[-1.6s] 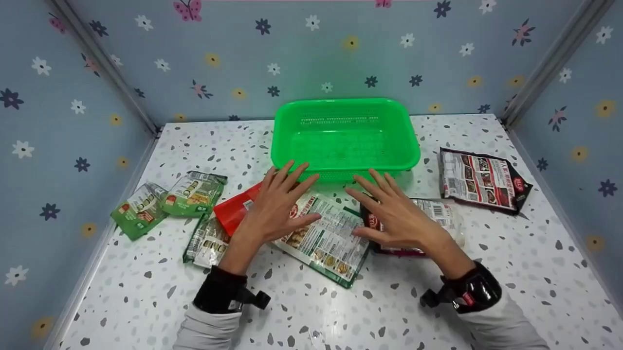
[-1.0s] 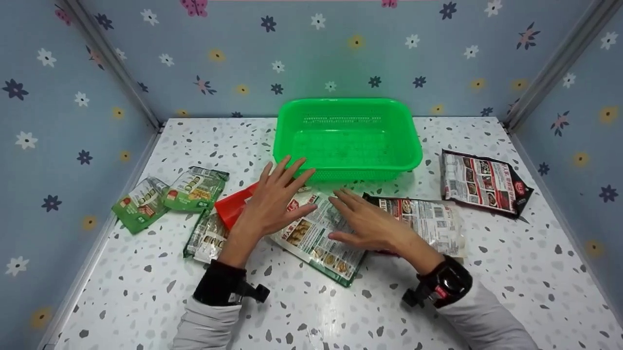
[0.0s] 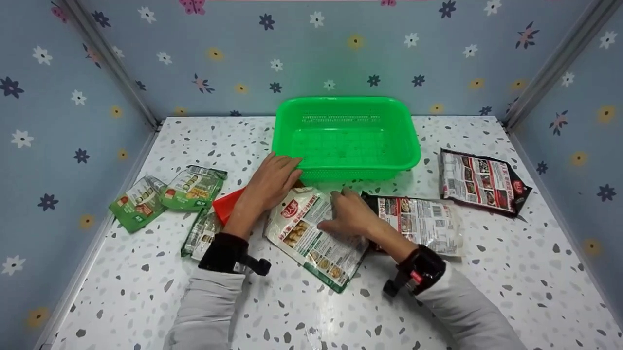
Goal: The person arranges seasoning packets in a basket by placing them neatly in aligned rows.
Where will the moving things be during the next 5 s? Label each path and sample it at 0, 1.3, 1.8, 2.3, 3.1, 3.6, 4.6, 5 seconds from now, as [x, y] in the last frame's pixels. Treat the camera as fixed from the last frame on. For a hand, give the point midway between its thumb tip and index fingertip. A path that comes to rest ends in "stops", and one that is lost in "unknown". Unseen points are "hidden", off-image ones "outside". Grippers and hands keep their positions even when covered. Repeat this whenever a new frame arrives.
white and green mushroom soup seasoning packet: [319, 236] [352, 241] [369, 192] [381, 156] [387, 153] [381, 156] [360, 142] [332, 136]
green plastic basket: [347, 137] [346, 138] [344, 142] [342, 148] [310, 149] stops
left hand: [295, 160] [290, 163] [287, 171] [290, 175] [337, 166] [363, 183] [343, 168] [314, 157]
right hand: [319, 217] [352, 206] [392, 165] [410, 134] [419, 133] [413, 138] [411, 128] [389, 146]

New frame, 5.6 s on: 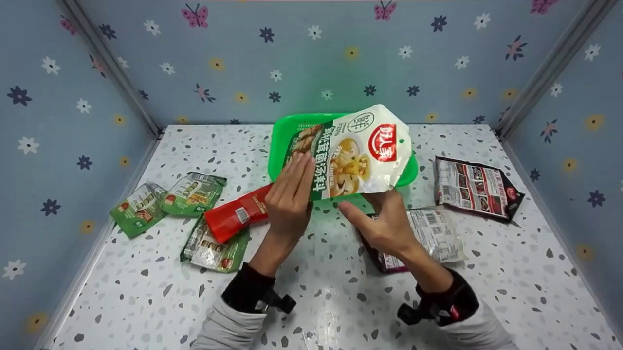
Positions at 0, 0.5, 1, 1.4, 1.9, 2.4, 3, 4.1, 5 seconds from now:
white and green mushroom soup seasoning packet: [349, 154] [359, 163] [365, 161] [380, 150] [436, 125] [437, 122] [432, 118] [401, 128] [398, 135]
left hand: [307, 162] [320, 170] [326, 172] [333, 178] [306, 175] [303, 180] stops
right hand: [342, 177] [359, 170] [370, 163] [392, 151] [445, 128] [446, 127] [438, 122] [397, 120] [390, 128]

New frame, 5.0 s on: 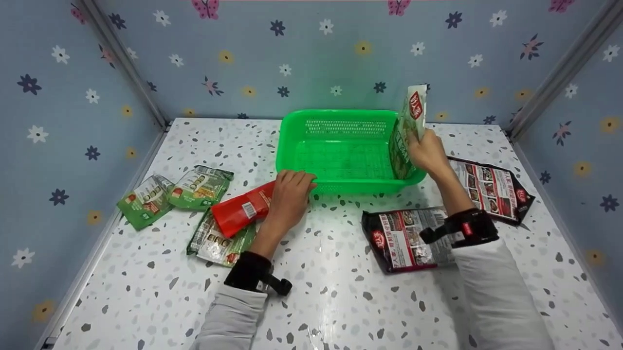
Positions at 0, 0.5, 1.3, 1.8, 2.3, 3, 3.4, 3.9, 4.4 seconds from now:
right hand: [401, 126] [401, 129] [404, 116] [421, 133] [422, 175] [386, 216] [381, 214] [382, 217] [387, 215]

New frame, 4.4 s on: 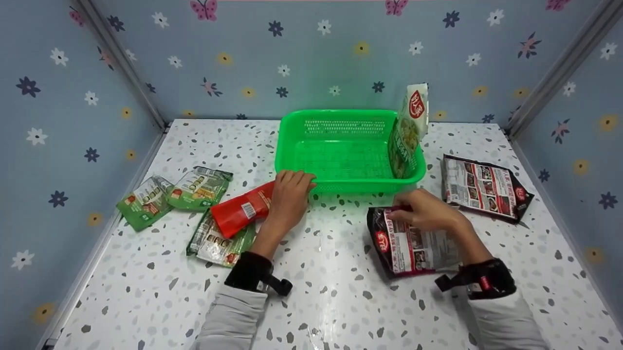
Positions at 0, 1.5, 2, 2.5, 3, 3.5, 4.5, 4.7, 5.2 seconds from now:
dark purple pickled fish seasoning packet: [417, 240] [376, 174] [383, 170] [382, 172] [382, 172] [376, 169] [348, 149] [359, 155] [366, 166]
left hand: [309, 176] [328, 167] [358, 183] [360, 188] [363, 193] [356, 187] [322, 163] [324, 165] [332, 172]
right hand: [387, 215] [400, 143] [409, 141] [410, 143] [410, 145] [405, 142] [361, 159] [351, 166] [360, 170]

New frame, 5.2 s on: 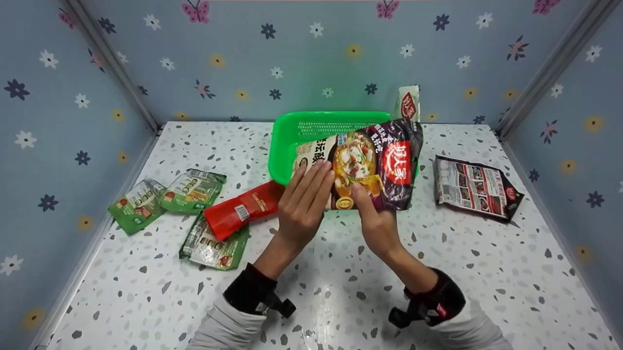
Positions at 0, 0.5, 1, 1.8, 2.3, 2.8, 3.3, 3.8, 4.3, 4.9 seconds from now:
dark purple pickled fish seasoning packet: [357, 167] [359, 168] [359, 167] [391, 150] [419, 139] [419, 138] [421, 131] [393, 113] [380, 122] [382, 129]
left hand: [324, 173] [329, 177] [330, 178] [323, 172] [311, 174] [306, 178] stops
right hand: [352, 171] [364, 162] [369, 164] [406, 147] [434, 138] [436, 137] [435, 130] [407, 105] [380, 112] [373, 123]

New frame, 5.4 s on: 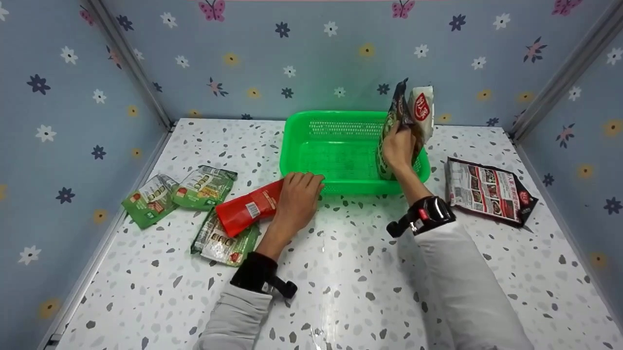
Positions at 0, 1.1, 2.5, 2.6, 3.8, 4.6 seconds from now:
right hand: [385, 121] [382, 122] [386, 142] [385, 150] [466, 179] [520, 179]

